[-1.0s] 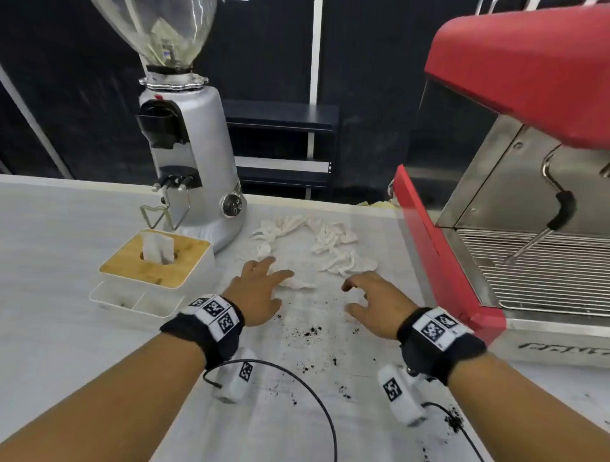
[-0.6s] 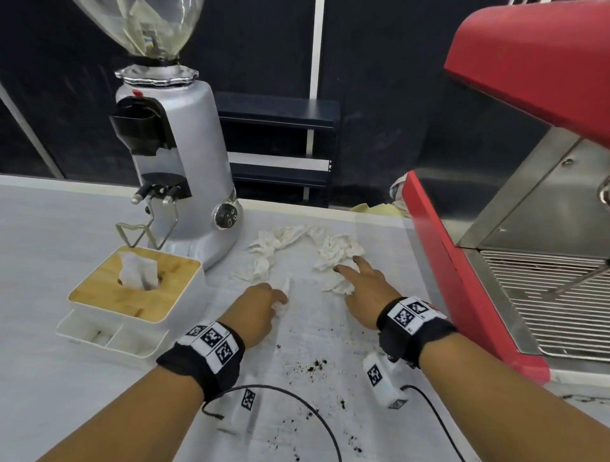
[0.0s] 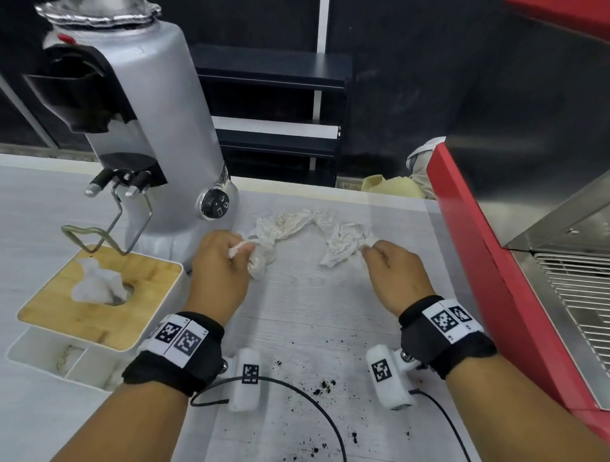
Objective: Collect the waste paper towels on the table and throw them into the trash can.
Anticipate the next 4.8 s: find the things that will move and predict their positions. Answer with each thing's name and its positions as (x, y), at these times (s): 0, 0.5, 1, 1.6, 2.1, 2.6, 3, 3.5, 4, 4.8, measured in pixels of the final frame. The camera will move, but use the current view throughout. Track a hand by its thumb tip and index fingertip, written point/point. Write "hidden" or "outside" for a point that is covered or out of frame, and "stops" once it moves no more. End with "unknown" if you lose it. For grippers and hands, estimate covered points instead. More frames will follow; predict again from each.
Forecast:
crumpled white paper towels: (261, 240) (264, 238) (265, 233) (295, 225) (269, 244) (271, 266) (328, 297) outside outside outside
crumpled white paper towels: (344, 243) (339, 241) (345, 256) (364, 239) (348, 249) (330, 259) (440, 369) outside hidden hidden
left hand: (246, 242)/(246, 250) (268, 271)/(257, 261) (253, 247)/(254, 243) (293, 239)/(287, 222) (265, 247)/(274, 234) (275, 258)/(280, 268) (347, 299)/(358, 305) outside unknown
right hand: (367, 248)/(380, 272) (336, 240)/(349, 213) (350, 264)/(353, 265) (349, 234)/(364, 251) (330, 247)/(304, 215) (314, 266)/(328, 265) (432, 343)/(426, 361) outside unknown

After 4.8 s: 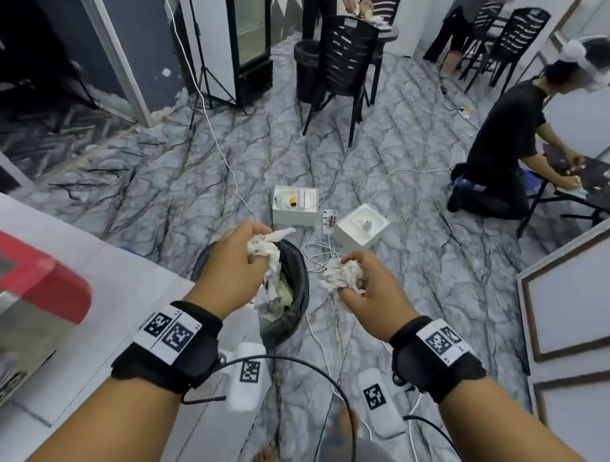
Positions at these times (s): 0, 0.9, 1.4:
crumpled white paper towels: (267, 255) (276, 279) (282, 277)
crumpled white paper towels: (343, 275) (294, 263) (287, 265)
left hand: (263, 253)/(273, 235) (284, 276)/(269, 273) (286, 277)/(281, 277)
right hand: (340, 289)/(340, 264) (297, 271)/(291, 261) (328, 281)/(325, 281)

